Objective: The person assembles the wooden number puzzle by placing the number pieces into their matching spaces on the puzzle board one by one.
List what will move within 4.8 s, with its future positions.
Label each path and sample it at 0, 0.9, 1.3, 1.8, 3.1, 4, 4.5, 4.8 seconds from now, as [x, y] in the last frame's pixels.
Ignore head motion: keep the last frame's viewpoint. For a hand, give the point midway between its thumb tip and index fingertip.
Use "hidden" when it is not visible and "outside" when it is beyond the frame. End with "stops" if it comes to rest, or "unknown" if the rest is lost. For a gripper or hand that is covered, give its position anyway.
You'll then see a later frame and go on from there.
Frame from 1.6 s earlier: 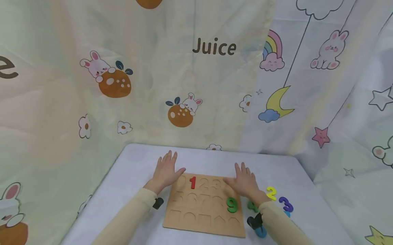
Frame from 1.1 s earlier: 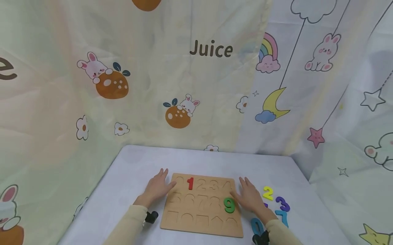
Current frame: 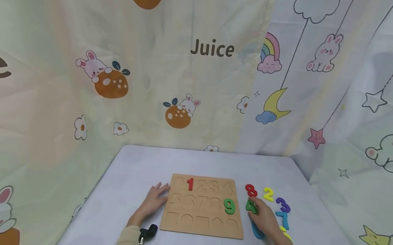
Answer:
green number 4 piece: [251, 206] [251, 207] [246, 206] [242, 201] [231, 189] stops
left hand: [169, 193] [169, 202] stops
right hand: [251, 207] [252, 209] [249, 207] [245, 200] [233, 190] stops

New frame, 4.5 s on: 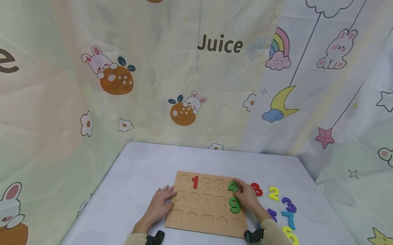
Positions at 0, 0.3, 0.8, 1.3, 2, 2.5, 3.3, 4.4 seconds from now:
red number 8 piece: [257, 189] [257, 189] [257, 189] [255, 188] [256, 189] [255, 189] [253, 191] [241, 196]
right hand: [236, 187] [236, 188] [237, 188] [252, 187] [260, 191] [259, 190] [256, 191] [241, 199]

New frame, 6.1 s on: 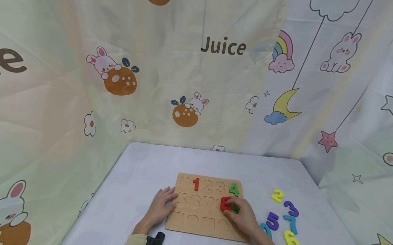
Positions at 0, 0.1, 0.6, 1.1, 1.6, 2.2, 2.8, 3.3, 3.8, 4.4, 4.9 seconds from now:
right hand: [226, 209] [225, 209] [223, 210] [222, 210] [221, 211] [222, 211] [228, 208] [239, 208] [251, 212] [263, 221] [262, 233]

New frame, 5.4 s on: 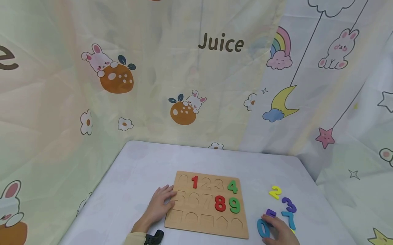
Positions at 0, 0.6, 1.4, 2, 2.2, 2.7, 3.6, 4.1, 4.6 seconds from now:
blue number 0 piece: [263, 228] [260, 226] [258, 224] [254, 219] [251, 216] [239, 210] [232, 210] [228, 207] [220, 206]
right hand: [262, 232] [258, 230] [256, 232] [253, 223] [250, 219] [239, 213] [230, 212] [227, 210] [218, 212]

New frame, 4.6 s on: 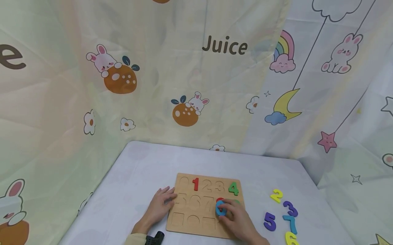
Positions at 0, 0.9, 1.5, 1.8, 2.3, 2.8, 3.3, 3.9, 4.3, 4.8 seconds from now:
blue number 0 piece: [221, 208] [209, 205] [203, 203] [200, 202] [195, 200] [192, 198] [190, 196] [190, 192] [188, 189] [186, 186]
right hand: [219, 215] [207, 209] [201, 208] [198, 207] [193, 205] [191, 202] [189, 198] [188, 194] [187, 190] [186, 187]

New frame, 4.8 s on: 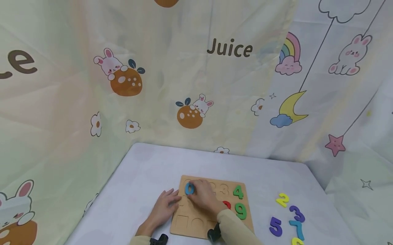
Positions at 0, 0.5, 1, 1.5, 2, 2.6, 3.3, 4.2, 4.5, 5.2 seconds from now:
right hand: [190, 190] [188, 187] [188, 185] [190, 186] [198, 186] [213, 187] [229, 194] [246, 206] [253, 213] [267, 222]

